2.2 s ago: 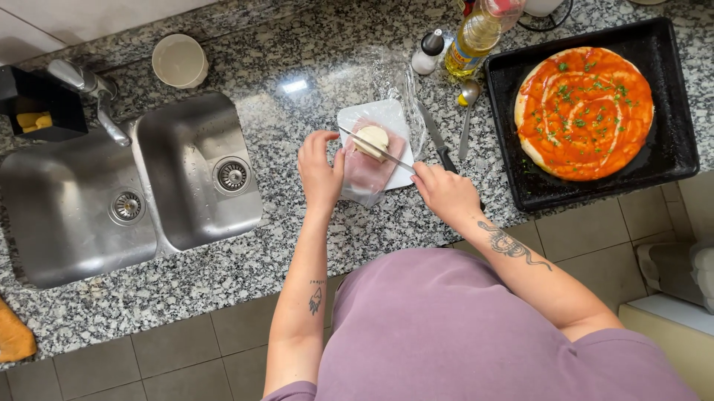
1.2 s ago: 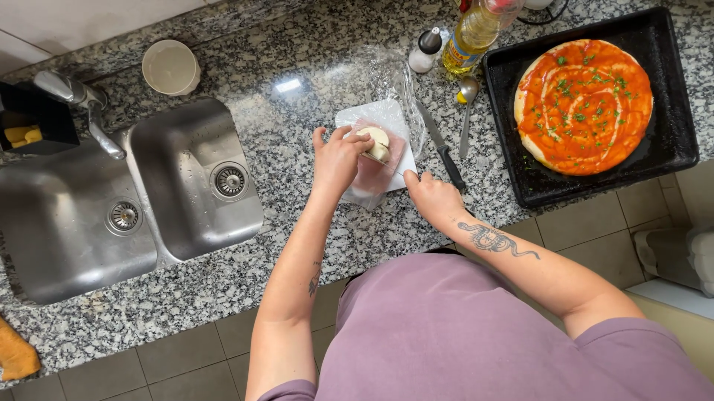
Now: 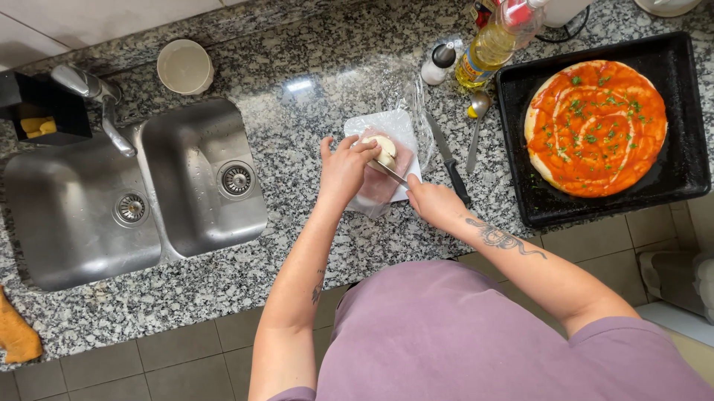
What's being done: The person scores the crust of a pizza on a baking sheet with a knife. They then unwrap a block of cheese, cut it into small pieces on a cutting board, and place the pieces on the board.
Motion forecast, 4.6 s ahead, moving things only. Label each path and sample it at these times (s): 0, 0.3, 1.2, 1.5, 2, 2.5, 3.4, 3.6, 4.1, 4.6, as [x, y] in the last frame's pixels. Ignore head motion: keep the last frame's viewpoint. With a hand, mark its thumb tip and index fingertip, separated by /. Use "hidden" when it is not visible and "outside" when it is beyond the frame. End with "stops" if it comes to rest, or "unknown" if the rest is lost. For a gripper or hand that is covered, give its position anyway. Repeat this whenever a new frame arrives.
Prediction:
large black-handled chef's knife: [402, 182] [403, 183] [403, 193] [420, 173] [463, 178] [468, 185] [482, 174] [487, 175] [451, 171] [445, 176]
small translucent plastic sheet: [370, 195] [370, 195] [367, 193] [377, 172] [386, 166] [376, 165] [377, 190] [377, 190] [372, 184] [353, 187]
ragged white cheese slice: hidden hidden hidden [389, 148] [446, 147] [454, 150] [467, 138] [474, 138] [430, 139] [424, 142]
left hand: [361, 158]/[379, 152] [359, 160]/[380, 154] [375, 224]/[365, 208] [371, 178]/[368, 177] [380, 157]/[373, 155] [362, 161]/[359, 159] [387, 100]/[372, 103] [406, 82]/[398, 84] [358, 142]/[355, 141] [419, 141]/[424, 113]
right hand: [411, 192]/[414, 190] [413, 195]/[415, 191] [414, 206]/[408, 188] [431, 201]/[429, 179] [468, 205]/[466, 191] [472, 204]/[469, 195] [485, 193]/[482, 187] [490, 196]/[487, 191] [459, 182]/[453, 182] [452, 185]/[445, 182]

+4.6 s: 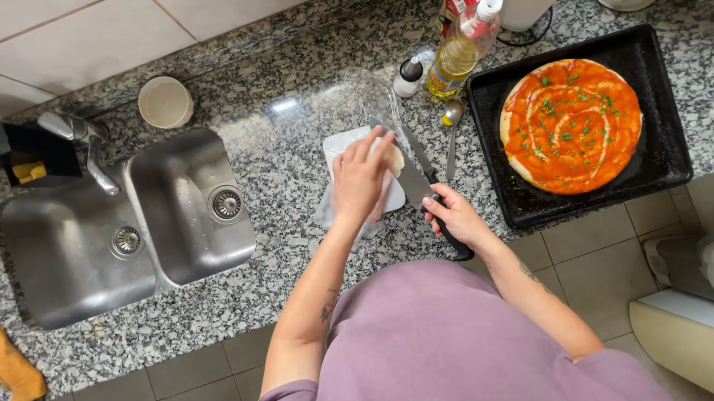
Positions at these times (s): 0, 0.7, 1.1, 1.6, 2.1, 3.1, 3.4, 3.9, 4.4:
large black-handled chef's knife: [418, 192] [412, 205] [407, 209] [405, 210] [406, 207] [391, 215] [386, 218] [424, 204] [366, 160]
small translucent plastic sheet: [332, 207] [332, 207] [332, 207] [332, 207] [332, 207] [332, 207] [332, 207] [350, 206] [357, 199]
ragged white cheese slice: [395, 160] [384, 178] [378, 181] [376, 186] [376, 188] [359, 207] [352, 209] [409, 166] [342, 129]
left hand: [388, 160]/[389, 134] [381, 185]/[366, 163] [386, 190]/[366, 174] [388, 197]/[371, 180] [394, 194]/[381, 181] [360, 206]/[366, 206] [356, 209]/[363, 206] [335, 209]/[328, 212] [347, 188]/[346, 186]
right hand: [425, 200]/[420, 197] [425, 227]/[420, 213] [418, 233]/[417, 214] [415, 235]/[415, 216] [417, 234]/[418, 214] [412, 234]/[401, 217] [407, 236]/[396, 218] [412, 232]/[424, 223] [357, 193]/[370, 169]

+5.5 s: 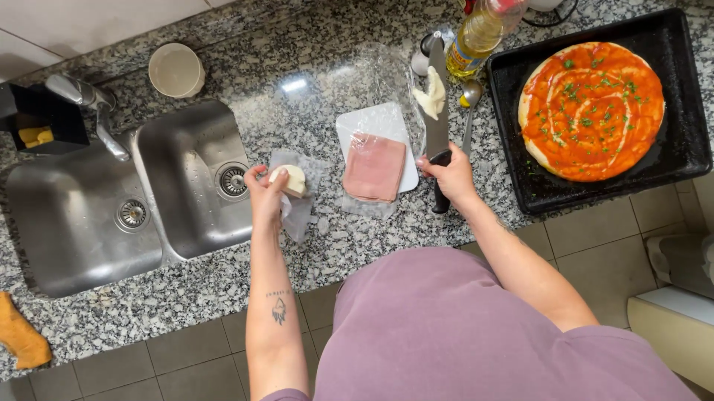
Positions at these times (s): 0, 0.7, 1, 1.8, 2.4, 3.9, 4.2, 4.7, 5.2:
large black-handled chef's knife: [437, 128] [430, 145] [429, 147] [478, 155] [439, 118] [427, 165] [422, 169] [421, 150] [424, 153]
small translucent plastic sheet: [296, 194] [281, 203] stops
stack of pink ham slices: [374, 167] [378, 172] [382, 169] [385, 147] [385, 153] [382, 181] [380, 182] [383, 174] [381, 173]
clear cling film: [387, 91] [387, 91] [387, 91] [393, 95] [385, 122] [428, 96] stops
ragged white cheese slice: [431, 95] [425, 109] [425, 111] [476, 126] [431, 103] [420, 142] [412, 148] [415, 117] [420, 115]
left hand: [290, 171]/[266, 167] [363, 190]/[352, 191] [370, 179]/[353, 181] [396, 62]/[382, 71] [379, 146]/[383, 146] [369, 196]/[368, 197] [365, 193]/[364, 194] [368, 162]/[365, 162] [402, 191]/[403, 171]
right hand: [414, 162]/[429, 150] [413, 176]/[423, 166] [412, 178]/[420, 166] [450, 185]/[463, 178] [400, 172]/[425, 166] [404, 205]/[419, 192] [400, 203]/[413, 191] [397, 180]/[414, 171] [399, 175]/[415, 172]

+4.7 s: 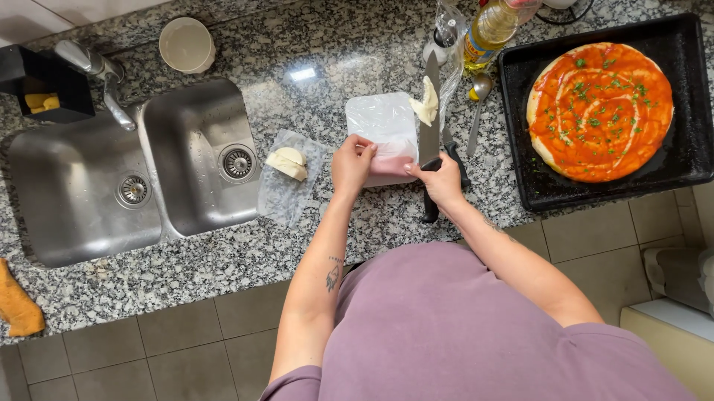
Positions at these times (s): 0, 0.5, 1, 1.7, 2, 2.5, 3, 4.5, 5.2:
large black-handled chef's knife: [430, 138] [432, 142] [450, 138] [434, 146] [431, 154] [445, 154] [428, 157] [421, 145] [466, 150]
stack of pink ham slices: [389, 159] [387, 159] [388, 162] [384, 165] [390, 159] [343, 160] [303, 91] [301, 98] [301, 98]
ragged white cheese slice: [425, 104] [430, 103] [450, 103] [435, 112] [427, 121] [430, 126] [409, 127] [371, 141] [396, 160]
left hand: [375, 148]/[372, 148] [407, 178]/[411, 156] [417, 186]/[404, 148] [385, 177]/[382, 180] [389, 167]/[381, 171] [329, 155]/[322, 148] [319, 105]/[305, 86] [375, 144]/[377, 144] [397, 163]/[380, 141]
right hand: [404, 167]/[421, 159] [405, 162]/[421, 161] [423, 162]/[437, 161] [404, 175]/[419, 171] [410, 185]/[424, 176] [428, 184]/[444, 173] [427, 180]/[428, 167] [439, 175]/[437, 151] [459, 175]/[472, 158]

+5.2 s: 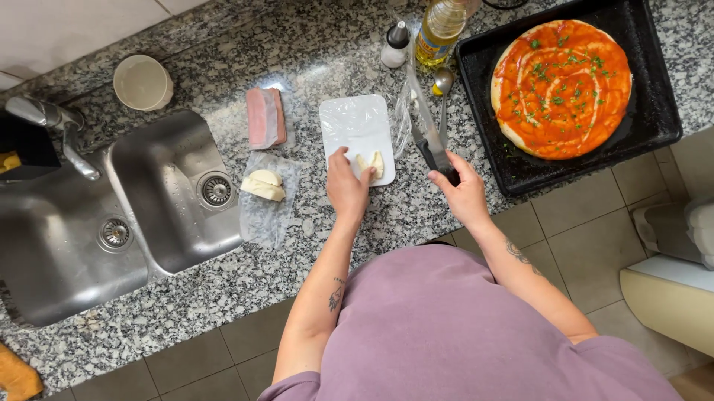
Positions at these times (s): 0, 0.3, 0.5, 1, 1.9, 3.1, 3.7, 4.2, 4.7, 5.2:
large black-handled chef's knife: [435, 147] [442, 135] [416, 145] [434, 124] [398, 151] [280, 223] [276, 217] [282, 233] [303, 233] [314, 238]
clear cling film: [403, 106] [403, 106] [391, 97] [367, 71] [322, 82] stops
ragged white cheese slice: [370, 166] [375, 169] [375, 169] [387, 155] stops
left hand: [371, 169]/[350, 150] [386, 137]/[378, 109] [384, 117]/[380, 110] [338, 80]/[334, 82] [222, 161]/[209, 154] [260, 190]/[258, 185] [260, 189]/[255, 186] [270, 191]/[266, 187] [265, 203]/[261, 182] [238, 176]/[244, 158]
right hand: [432, 173]/[442, 153] [419, 172]/[434, 167] [402, 176]/[413, 170] [401, 150]/[415, 153] [397, 179]/[410, 163] [306, 232]/[266, 219] [302, 233]/[268, 216] [290, 240]/[269, 217] [307, 238]/[279, 229] [321, 251]/[310, 223]

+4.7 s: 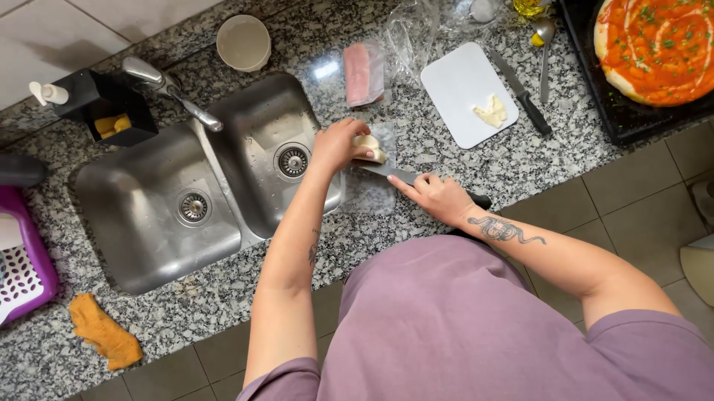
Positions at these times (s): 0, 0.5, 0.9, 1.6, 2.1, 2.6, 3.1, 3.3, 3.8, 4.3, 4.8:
large black-handled chef's knife: [417, 182] [446, 177] [457, 149] [545, 114] [562, 121] [446, 163] [435, 164] [432, 167] [434, 193] [475, 165] [515, 140]
long white cheese slice: hidden [400, 135] [413, 91] [478, 107] [462, 121] stops
small white cheese slice: hidden hidden hidden hidden hidden hidden hidden hidden [372, 171] [423, 120] [455, 102]
left hand: [372, 155]/[367, 134] [373, 112]/[376, 94] [423, 93]/[414, 76] [489, 98]/[484, 86] [465, 107]/[454, 86] [373, 138]/[374, 135] [381, 152]/[378, 143] [382, 152]/[377, 143] [382, 159]/[380, 142] [421, 116]/[421, 105] [457, 101]/[454, 100]
right hand: [420, 187]/[393, 178] [450, 192]/[443, 160] [469, 170]/[460, 142] [541, 133]/[558, 95] [556, 134]/[574, 103] [463, 169]/[421, 161] [455, 172]/[415, 164] [453, 174]/[413, 164] [435, 193]/[414, 174] [485, 175]/[472, 154] [528, 161]/[513, 134]

